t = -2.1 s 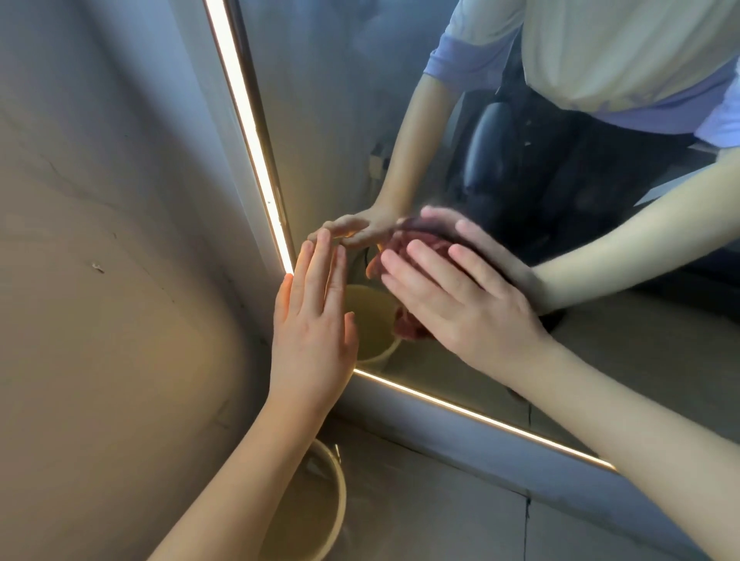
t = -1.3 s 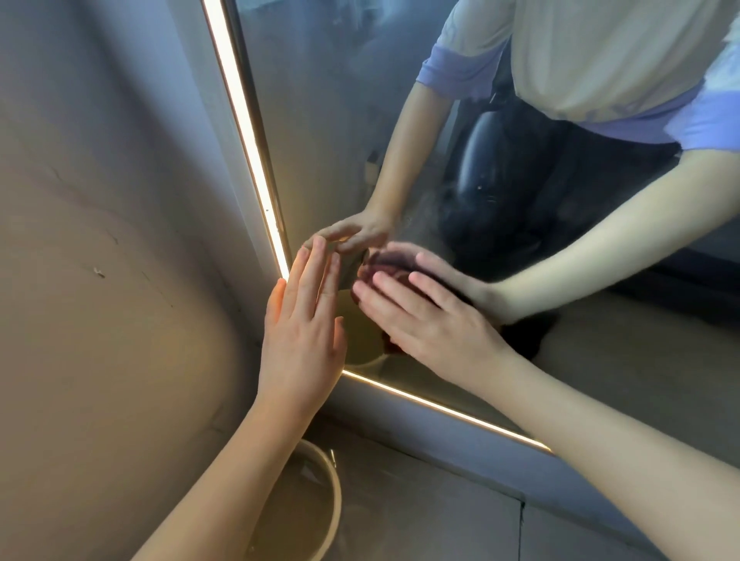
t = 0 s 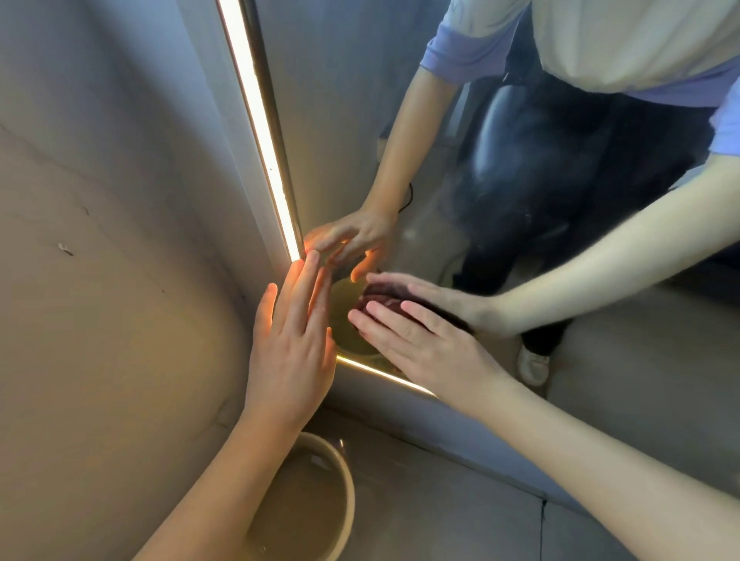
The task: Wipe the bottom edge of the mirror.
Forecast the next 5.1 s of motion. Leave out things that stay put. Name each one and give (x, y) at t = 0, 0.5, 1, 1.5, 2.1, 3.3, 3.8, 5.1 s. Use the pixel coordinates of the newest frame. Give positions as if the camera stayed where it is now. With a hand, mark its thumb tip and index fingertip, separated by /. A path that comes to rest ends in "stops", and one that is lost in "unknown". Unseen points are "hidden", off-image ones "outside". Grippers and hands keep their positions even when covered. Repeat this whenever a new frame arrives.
dark brown cleaning cloth: (399, 312) (370, 299) (354, 301) (354, 334) (348, 355) (355, 344) (356, 354) (417, 370)
left hand: (329, 325)/(321, 267) (305, 332)/(306, 281) (306, 339)/(302, 286) (304, 353)/(304, 300) (302, 347)/(301, 298) (301, 357)/(305, 312) (324, 361)/(316, 316) (345, 379)/(351, 332)
right hand: (405, 333)/(363, 311) (369, 315)/(338, 291) (360, 314)/(329, 296) (359, 345)/(339, 326) (345, 365)/(325, 345) (373, 345)/(348, 327) (354, 372)/(337, 354) (429, 379)/(403, 363)

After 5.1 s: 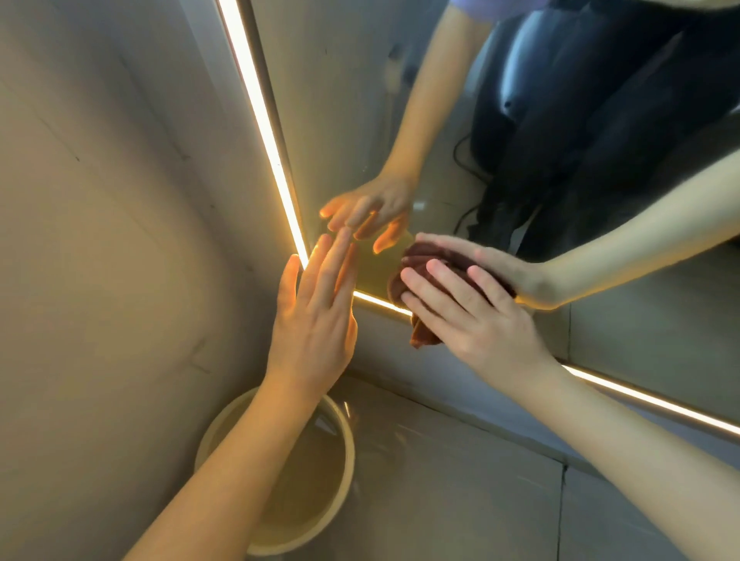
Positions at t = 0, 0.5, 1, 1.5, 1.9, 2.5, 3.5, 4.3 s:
dark brown cleaning cloth: (430, 291) (432, 303) (443, 313) (465, 322) (507, 323) (515, 321) (509, 337) (515, 351)
left hand: (339, 308)/(345, 243) (342, 319)/(353, 252) (366, 341)/(380, 275) (380, 348)/(411, 289) (383, 343)/(414, 290) (388, 329)/(413, 281) (428, 325)/(471, 289) (423, 330)/(472, 288)
right hand: (446, 305)/(412, 281) (446, 311)/(415, 286) (445, 322)/(417, 296) (471, 336)/(436, 307) (516, 332)/(476, 307) (521, 332)/(488, 305) (503, 346)/(535, 336) (540, 342)/(604, 345)

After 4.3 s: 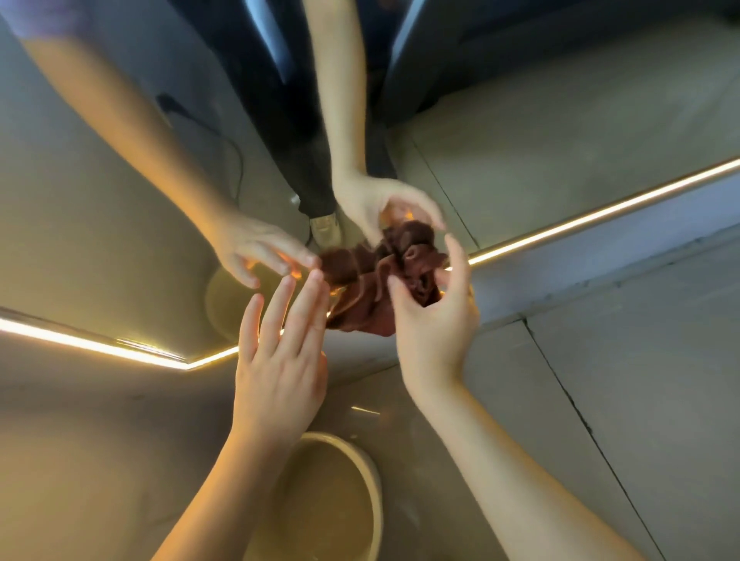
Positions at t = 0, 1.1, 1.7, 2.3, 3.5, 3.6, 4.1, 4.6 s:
dark brown cleaning cloth: (387, 295) (409, 293) (447, 277) (487, 254) (520, 247) (498, 258) (601, 188) (547, 224)
left hand: (307, 337)/(312, 276) (324, 283)/(353, 247) (319, 280)/(351, 247) (325, 275)/(365, 237) (413, 263)/(427, 215) (430, 256)/(450, 204) (447, 241)/(485, 181) (481, 227)/(526, 167)
right hand: (399, 274)/(442, 239) (423, 276)/(444, 268) (456, 263)/(477, 258) (505, 234)/(527, 221) (539, 225)/(561, 222) (524, 229)/(546, 226) (632, 159)/(659, 155) (579, 192)/(601, 194)

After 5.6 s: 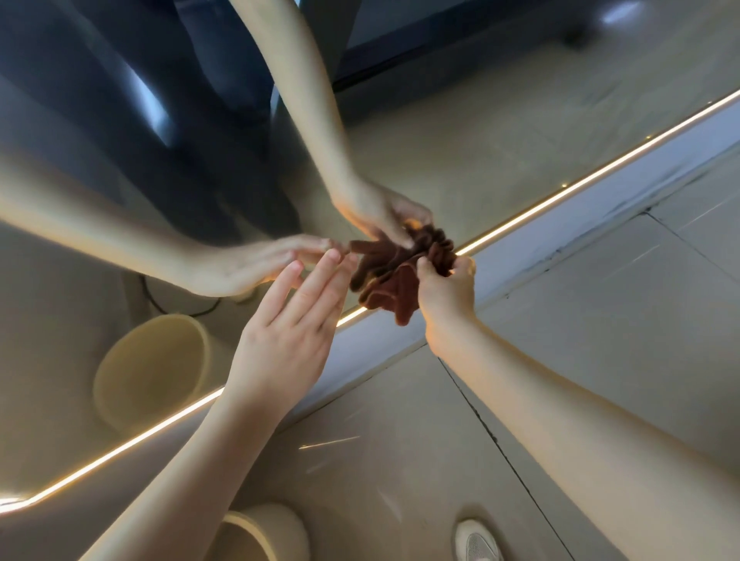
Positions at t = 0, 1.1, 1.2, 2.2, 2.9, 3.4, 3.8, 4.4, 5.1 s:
dark brown cleaning cloth: (405, 283) (449, 252) (464, 235) (526, 206) (602, 149) (610, 158) (635, 145) (644, 144) (666, 130)
left hand: (322, 304)/(338, 253) (394, 260)/(411, 209) (404, 250)/(427, 200) (485, 199)/(514, 150) (530, 179)/(548, 141) (561, 167)/(571, 135) (608, 140)/(618, 104) (660, 113)/(664, 84) (685, 99)/(693, 68)
right hand: (425, 257)/(436, 258) (475, 224)/(484, 227) (490, 208)/(501, 209) (558, 175)/(559, 177) (640, 114)/(644, 113) (641, 132)/(646, 131) (669, 116)/(668, 120) (673, 114)/(687, 113) (698, 99)/(687, 102)

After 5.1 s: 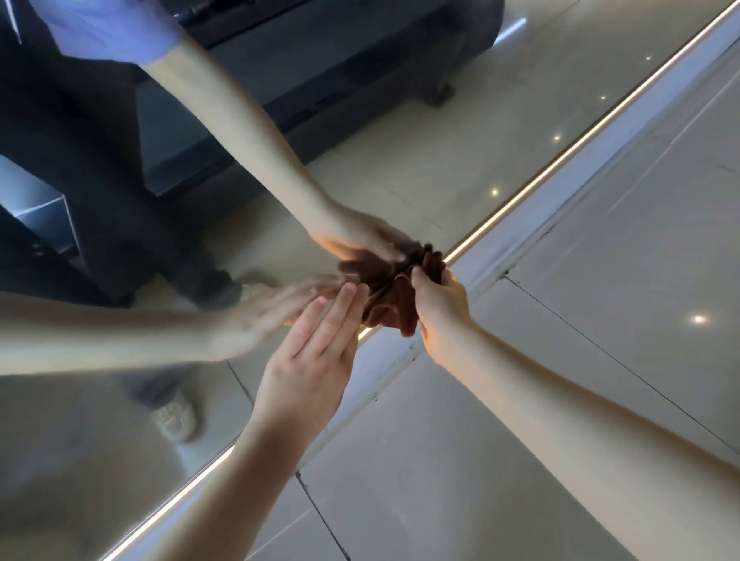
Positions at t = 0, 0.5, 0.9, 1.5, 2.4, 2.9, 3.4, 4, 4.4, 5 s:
dark brown cleaning cloth: (397, 298) (441, 250) (462, 230) (473, 232) (501, 213) (516, 195) (536, 178) (567, 151) (590, 131) (599, 120)
left hand: (336, 332)/(349, 285) (383, 285)/(397, 238) (395, 278)/(409, 232) (458, 226)/(467, 184) (485, 218)/(492, 186) (486, 211)/(507, 165) (518, 188)/(519, 154) (564, 139)/(568, 104) (589, 118)/(589, 87) (620, 95)/(637, 50)
right hand: (414, 269)/(416, 261) (463, 220)/(465, 212) (485, 197)/(487, 192) (494, 202)/(497, 199) (515, 183)/(520, 178) (539, 165)/(542, 159) (559, 146)/(561, 144) (587, 125)/(588, 123) (612, 102)/(610, 104) (620, 94)/(617, 90)

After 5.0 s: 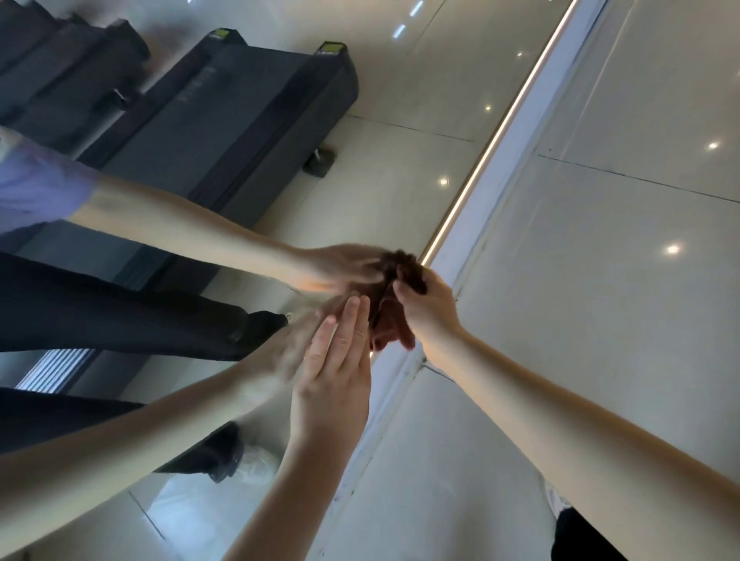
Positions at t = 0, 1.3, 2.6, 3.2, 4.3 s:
dark brown cleaning cloth: (392, 309) (447, 216) (475, 161) (481, 159) (512, 99)
left hand: (360, 355)/(360, 301) (421, 262)/(420, 206) (459, 192)/(457, 143) (473, 166)/(476, 115) (506, 105)/(513, 50)
right hand: (402, 280)/(405, 262) (453, 189)/(450, 182) (482, 131)/(480, 129) (487, 125)/(487, 129) (521, 74)/(521, 76)

